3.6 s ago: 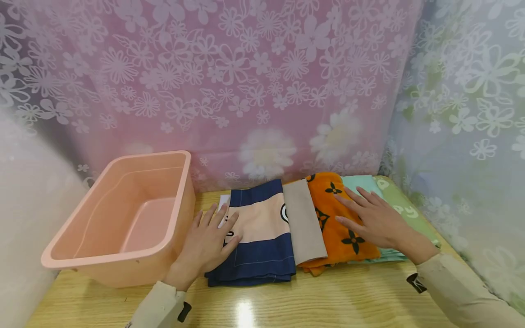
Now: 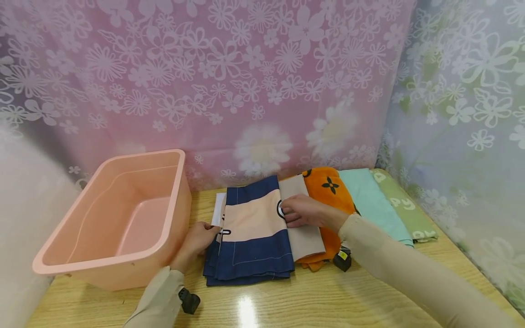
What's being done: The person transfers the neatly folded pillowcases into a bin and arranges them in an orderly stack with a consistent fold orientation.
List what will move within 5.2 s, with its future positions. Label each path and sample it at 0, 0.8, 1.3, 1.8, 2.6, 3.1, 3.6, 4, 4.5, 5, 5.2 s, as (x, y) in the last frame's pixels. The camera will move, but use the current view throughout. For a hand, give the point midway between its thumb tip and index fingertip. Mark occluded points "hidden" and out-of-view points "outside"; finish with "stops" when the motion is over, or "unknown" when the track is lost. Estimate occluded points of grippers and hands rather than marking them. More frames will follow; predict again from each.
navy and peach striped pillowcase: (251, 228) (250, 227) (250, 226) (250, 221) (255, 203) (249, 191) (241, 181) (232, 174) (213, 166) (194, 166) (184, 167)
left hand: (224, 230) (229, 232) (229, 228) (230, 220) (232, 201) (223, 188) (212, 179) (202, 175) (181, 163) (161, 162) (153, 163)
right hand: (286, 204) (279, 207) (278, 205) (277, 195) (286, 172) (281, 159) (276, 149) (268, 141) (252, 136) (234, 137) (227, 138)

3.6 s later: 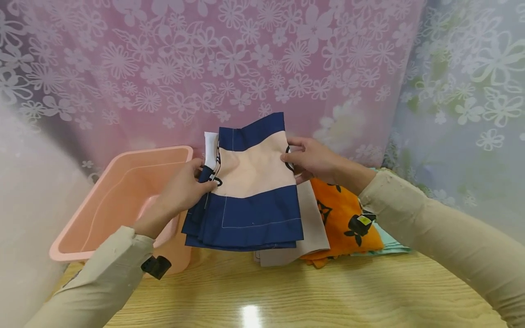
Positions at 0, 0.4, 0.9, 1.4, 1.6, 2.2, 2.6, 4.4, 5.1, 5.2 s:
navy and peach striped pillowcase: (249, 178) (240, 170) (221, 162) (203, 162) (193, 163) (169, 174) (155, 182) (136, 194) stops
left hand: (220, 176) (210, 171) (191, 159) (171, 158) (163, 159) (140, 171) (130, 180) unknown
right hand: (283, 147) (275, 139) (259, 133) (242, 135) (234, 136) (212, 147) (201, 154) (178, 161) stops

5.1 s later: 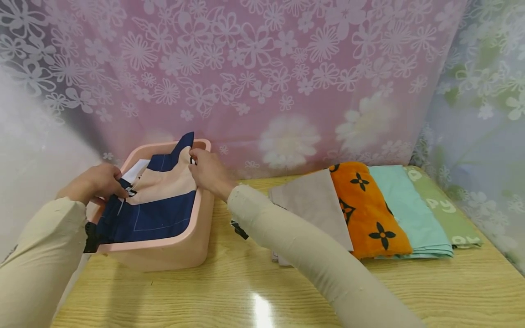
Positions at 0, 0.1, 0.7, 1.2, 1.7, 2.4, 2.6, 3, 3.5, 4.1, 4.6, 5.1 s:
navy and peach striped pillowcase: (157, 190) (156, 189) (168, 214) stops
right hand: (196, 157) (195, 157) (195, 156) (225, 157) (258, 172) (301, 191) (316, 196) (328, 202) (338, 200) (345, 193) stops

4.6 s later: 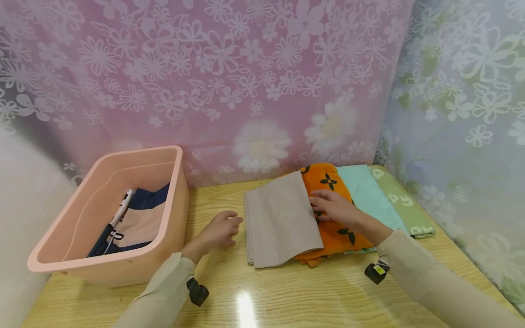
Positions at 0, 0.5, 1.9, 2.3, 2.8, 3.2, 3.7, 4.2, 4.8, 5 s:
light gray pillowcase: (281, 220) (281, 220) (282, 219) (282, 218) (282, 218) (283, 216) (283, 209) (277, 195) (266, 182) (260, 176)
left hand: (246, 216) (246, 220) (258, 226) (263, 230) (264, 229) (262, 225) (257, 213) (250, 199) (237, 182) (228, 177)
right hand: (316, 194) (314, 196) (308, 192) (306, 191) (305, 192) (306, 189) (307, 177) (303, 162) (296, 148) (290, 143)

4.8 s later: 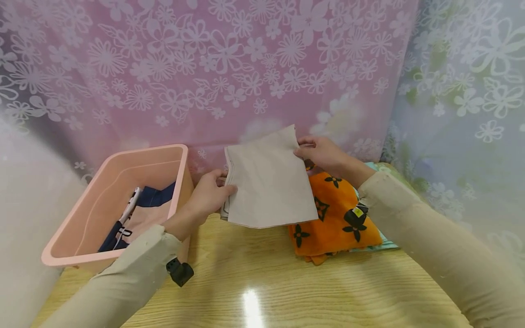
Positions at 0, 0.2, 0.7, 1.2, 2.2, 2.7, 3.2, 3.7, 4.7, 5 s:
light gray pillowcase: (267, 179) (260, 174) (237, 170) (213, 173) (172, 178) (153, 180) (139, 188) (129, 191) (130, 198) (142, 218)
left hand: (241, 180) (233, 175) (208, 171) (185, 172) (151, 179) (134, 184) (116, 193) (105, 198) (107, 203) unknown
right hand: (300, 146) (294, 140) (271, 137) (249, 140) (214, 146) (198, 147) (182, 152) (171, 160) (174, 164) (169, 164)

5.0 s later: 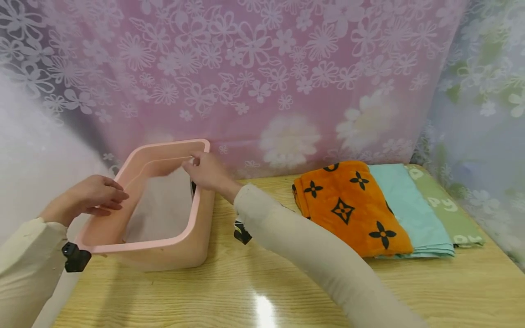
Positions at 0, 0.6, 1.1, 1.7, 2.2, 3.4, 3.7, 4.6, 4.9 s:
right hand: (193, 160) (206, 159) (225, 163) (288, 163) (333, 178) (389, 196) (389, 194) (394, 190) (391, 190)

